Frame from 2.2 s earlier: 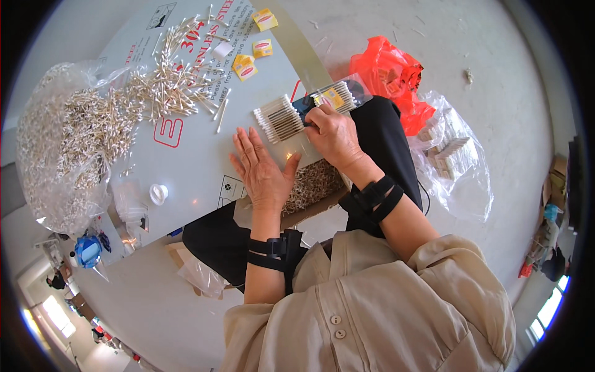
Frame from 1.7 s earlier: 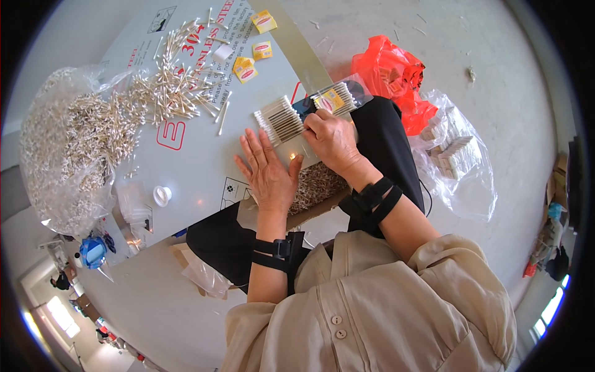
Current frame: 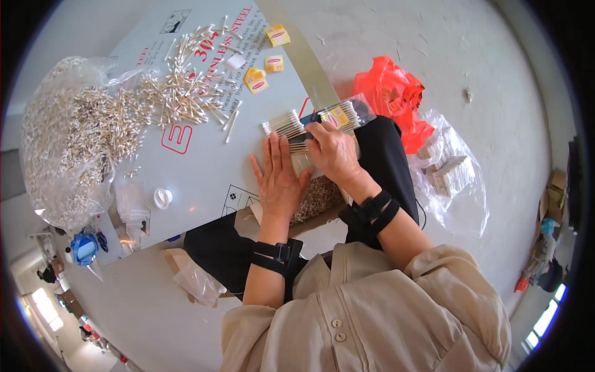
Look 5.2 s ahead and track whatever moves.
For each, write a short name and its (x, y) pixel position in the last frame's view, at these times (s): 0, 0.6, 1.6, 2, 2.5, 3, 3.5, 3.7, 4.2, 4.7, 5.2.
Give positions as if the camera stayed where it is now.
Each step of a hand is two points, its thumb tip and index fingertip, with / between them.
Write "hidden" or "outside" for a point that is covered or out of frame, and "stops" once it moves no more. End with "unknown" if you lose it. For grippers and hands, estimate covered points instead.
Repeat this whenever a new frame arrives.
bunch of cotton swabs: (289, 133) (289, 132) (289, 133) (290, 131) (290, 131) (297, 134) (304, 132) (308, 132) (314, 126) (320, 123) (315, 124)
right hand: (310, 141)/(310, 135) (308, 135)/(306, 131) (295, 121)/(295, 119) (295, 126)/(297, 125) (304, 150)/(295, 127) (309, 153)/(298, 131) (323, 143)/(311, 129) (326, 142)/(314, 127) (337, 128)/(341, 98) (334, 131)/(339, 98) (352, 101)/(354, 84)

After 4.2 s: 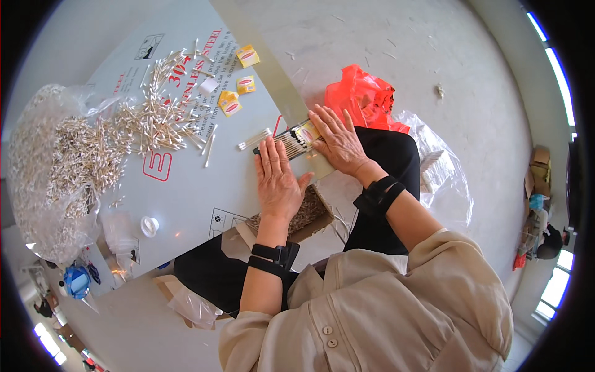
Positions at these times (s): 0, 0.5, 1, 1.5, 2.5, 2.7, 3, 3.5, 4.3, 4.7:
bunch of cotton swabs: (289, 143) (295, 139) (290, 141) (307, 132) (317, 130) stops
left hand: (309, 173)/(277, 142) (322, 164)/(289, 135) (285, 146)/(263, 128) (299, 135)/(278, 119) (227, 152)/(221, 150) (241, 155)/(238, 153) (243, 163)/(244, 160) (203, 134)/(190, 142) (218, 162)/(213, 151) (218, 157)/(214, 143)
right hand: (311, 142)/(312, 112) (309, 145)/(310, 113) (324, 115)/(324, 97) (321, 116)/(312, 106) (261, 159)/(258, 153) (264, 161)/(260, 155) (270, 162)/(263, 144) (265, 170)/(260, 158) (262, 174)/(262, 155) (260, 174)/(260, 153)

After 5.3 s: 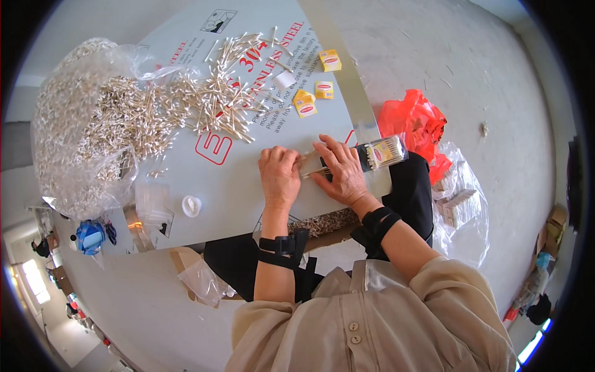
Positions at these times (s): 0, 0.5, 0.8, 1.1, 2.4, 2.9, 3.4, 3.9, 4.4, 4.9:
small bunch of cotton swabs: (310, 162) (307, 168) (306, 169) (308, 168) (320, 168) (317, 161) (314, 163) (323, 158) (328, 161) (313, 163)
left hand: (296, 164)/(297, 157) (268, 126)/(263, 115) (278, 126)/(276, 120) (269, 143)/(262, 144) (331, 186)/(304, 159) (304, 162)/(289, 141) (287, 158)/(286, 154) (322, 164)/(312, 146) (333, 176)/(317, 142) (298, 164)/(282, 143)
right hand: (316, 177)/(320, 142) (316, 177)/(325, 159) (314, 178)/(323, 159) (316, 177)/(325, 159) (337, 158)/(335, 150) (336, 152)/(334, 145) (330, 163)/(327, 152) (343, 146)/(340, 137) (344, 152)/(339, 142) (331, 145)/(325, 132)

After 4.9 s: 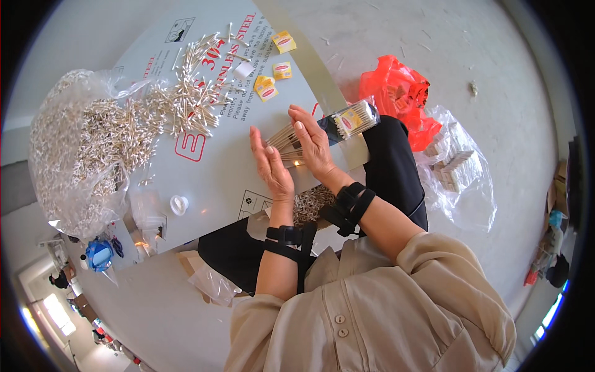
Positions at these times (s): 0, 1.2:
left hand: (268, 146)/(252, 130) (282, 135)/(280, 133)
right hand: (298, 122)/(292, 112) (295, 125)/(295, 126)

